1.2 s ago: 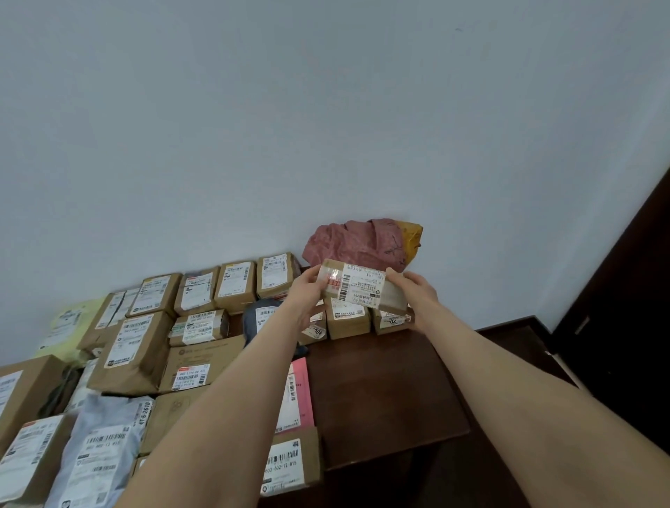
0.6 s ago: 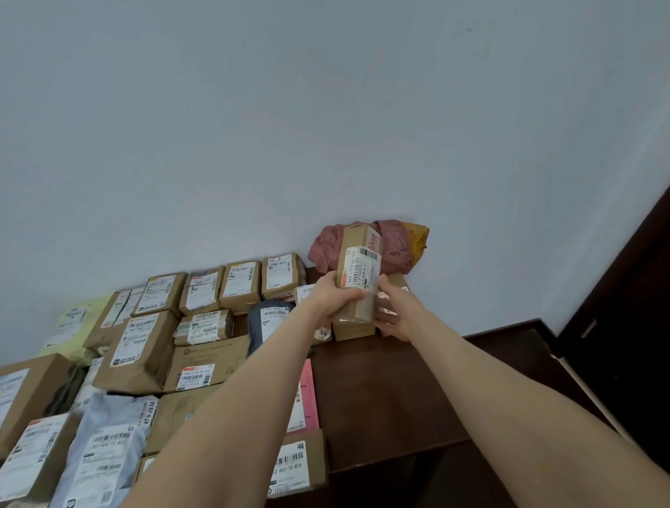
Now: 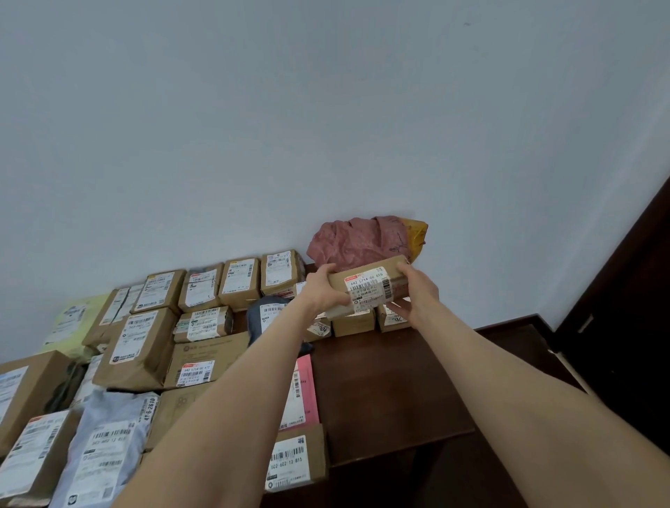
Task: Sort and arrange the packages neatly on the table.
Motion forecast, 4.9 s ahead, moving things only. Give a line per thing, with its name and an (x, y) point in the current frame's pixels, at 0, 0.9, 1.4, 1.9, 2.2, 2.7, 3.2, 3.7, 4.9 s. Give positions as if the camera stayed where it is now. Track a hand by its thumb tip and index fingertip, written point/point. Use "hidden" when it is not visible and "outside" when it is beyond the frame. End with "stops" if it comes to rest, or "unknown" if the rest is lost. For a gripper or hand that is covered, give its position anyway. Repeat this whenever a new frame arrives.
long narrow cardboard box with white label and red print: (367, 286) (363, 343) (355, 350) stops
small taped cardboard box with full-face white label: hidden (251, 374) (251, 374) (251, 374) (249, 385) (246, 372) (310, 343) (378, 308) (378, 317)
left hand: (349, 302)/(336, 264) (328, 343)/(326, 339) (329, 353)/(327, 355) (282, 337)/(272, 329) (244, 356)/(241, 361) (243, 352)/(247, 357) (303, 335)/(294, 324) (378, 317)/(370, 289) (362, 280)/(344, 265)
right hand: (396, 267)/(397, 271) (395, 331)/(397, 332) (376, 340)/(384, 339) (354, 327)/(356, 320) (286, 366)/(291, 360) (269, 367)/(272, 356) (329, 334)/(331, 326) (392, 268)/(378, 302) (392, 295)/(389, 289)

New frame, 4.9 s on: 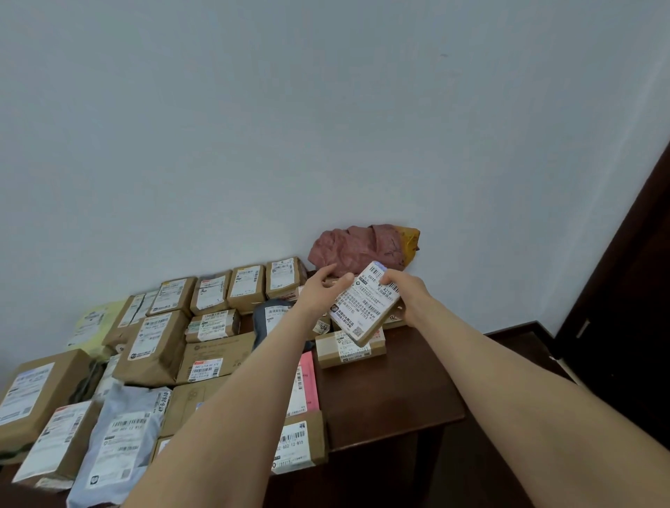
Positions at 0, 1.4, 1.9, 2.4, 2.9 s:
small taped cardboard box with full-face white label: (365, 303) (359, 304) (356, 362) (346, 391) (341, 387)
left hand: (353, 274)/(338, 263) (343, 303)/(339, 289) (339, 367)/(348, 360) (333, 385)/(336, 385) (330, 378)/(336, 380)
right hand: (380, 288)/(377, 283) (371, 299)/(371, 287) (371, 360)/(363, 350) (361, 389)/(356, 382) (358, 385)/(353, 379)

